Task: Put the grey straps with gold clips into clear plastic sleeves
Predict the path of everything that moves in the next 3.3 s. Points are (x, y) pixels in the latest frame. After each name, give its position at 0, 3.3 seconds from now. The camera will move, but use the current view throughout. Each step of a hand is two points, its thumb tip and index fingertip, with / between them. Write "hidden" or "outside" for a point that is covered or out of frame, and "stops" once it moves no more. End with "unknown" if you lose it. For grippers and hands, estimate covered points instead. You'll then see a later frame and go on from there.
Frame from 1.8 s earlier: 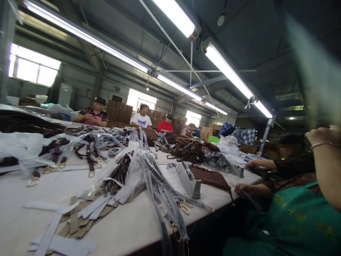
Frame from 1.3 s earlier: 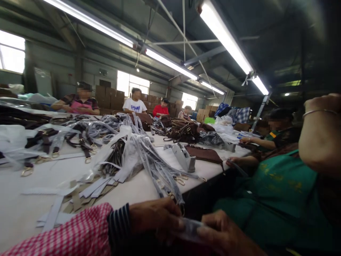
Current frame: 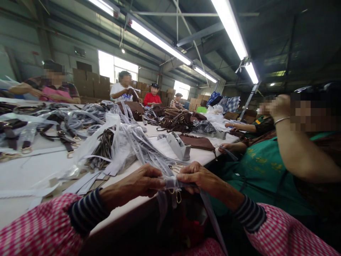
right hand: (175, 177)/(185, 188) (183, 182)/(180, 183)

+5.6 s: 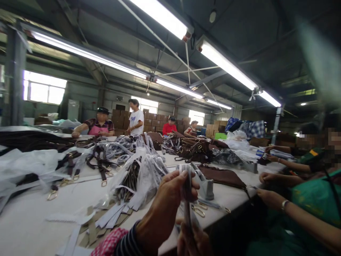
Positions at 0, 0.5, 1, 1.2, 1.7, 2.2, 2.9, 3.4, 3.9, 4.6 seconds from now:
grey strap with gold clips in clear sleeve: (186, 186) (201, 238) (192, 198) (190, 205) (191, 203) (187, 220) (170, 223) (169, 219) (159, 224) (163, 214)
left hand: (189, 170)/(194, 179) (202, 253)/outside (193, 176)/(200, 189) (194, 177)/(196, 183) (191, 204)/(187, 209) (185, 230)/(170, 234) (161, 234)/(162, 241) (158, 223)/(161, 228) unknown
right hand: (182, 222)/(176, 220) (204, 211)/(202, 211) unknown

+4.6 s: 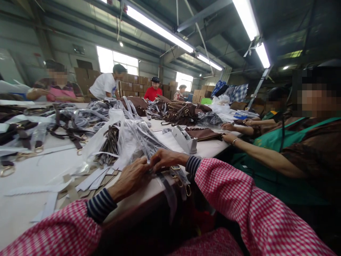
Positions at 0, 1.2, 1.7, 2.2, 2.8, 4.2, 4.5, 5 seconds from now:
grey strap with gold clips in clear sleeve: (150, 171) hidden hidden hidden (149, 157) (148, 159) (158, 156) (158, 169)
beige and white paper strip: hidden hidden hidden (86, 182) (173, 173) (165, 165) (161, 167) hidden
right hand: (154, 171)/(151, 169) (94, 178)/(96, 180) (96, 174)/(97, 176) (98, 166)/(97, 168) (164, 162)/(166, 167) (167, 158)/(164, 154) (166, 167)/(159, 168) (163, 170)/(160, 174)

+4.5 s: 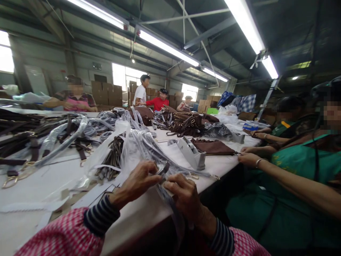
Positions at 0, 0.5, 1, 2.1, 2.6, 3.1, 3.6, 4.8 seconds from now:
grey strap with gold clips in clear sleeve: (163, 173) (161, 187) (158, 186) (156, 183) (157, 184) (151, 180) (166, 169) (163, 169)
beige and white paper strip: (166, 186) hidden hidden hidden (156, 184) (154, 174) (164, 171) (161, 172)
left hand: (163, 176)/(157, 179) (161, 186)/(159, 193) (161, 182)/(156, 177) (162, 192)/(161, 188) (162, 187)/(160, 189) (156, 171)/(158, 177) (166, 172)/(166, 173) (163, 172)/(162, 178)
right hand: (171, 187)/(163, 188) (167, 189)/(163, 193) (158, 194)/(160, 187) (160, 184)/(158, 187) (161, 185)/(160, 187) (160, 176)/(155, 170) (191, 159)/(188, 152) (204, 157)/(209, 161)

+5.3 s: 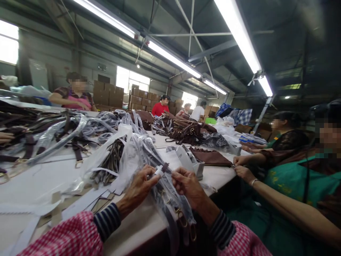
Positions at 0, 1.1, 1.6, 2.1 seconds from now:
grey strap with gold clips in clear sleeve: (161, 172) (157, 181) (162, 194) hidden
left hand: (162, 173)/(160, 180) (162, 167)/(159, 179) (164, 176)/(162, 189) (139, 238)/(130, 239)
right hand: (173, 173)/(176, 179) (163, 175)/(164, 185) (169, 184)/(162, 181) unknown

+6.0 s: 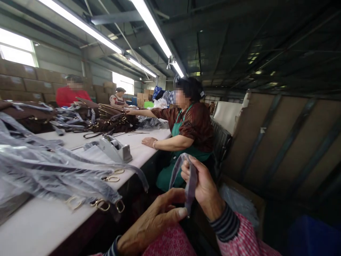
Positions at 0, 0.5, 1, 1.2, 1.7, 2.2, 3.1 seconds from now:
grey strap with gold clips in clear sleeve: (190, 181) (193, 160) (186, 165) (157, 179) (117, 189) (115, 184) (120, 181)
right hand: (190, 156)/(191, 162) (203, 118)/(208, 112) (214, 132)/(218, 127) (185, 165)/(188, 168) (124, 184)/(126, 199) (115, 180)/(130, 187) (120, 186)/(130, 188)

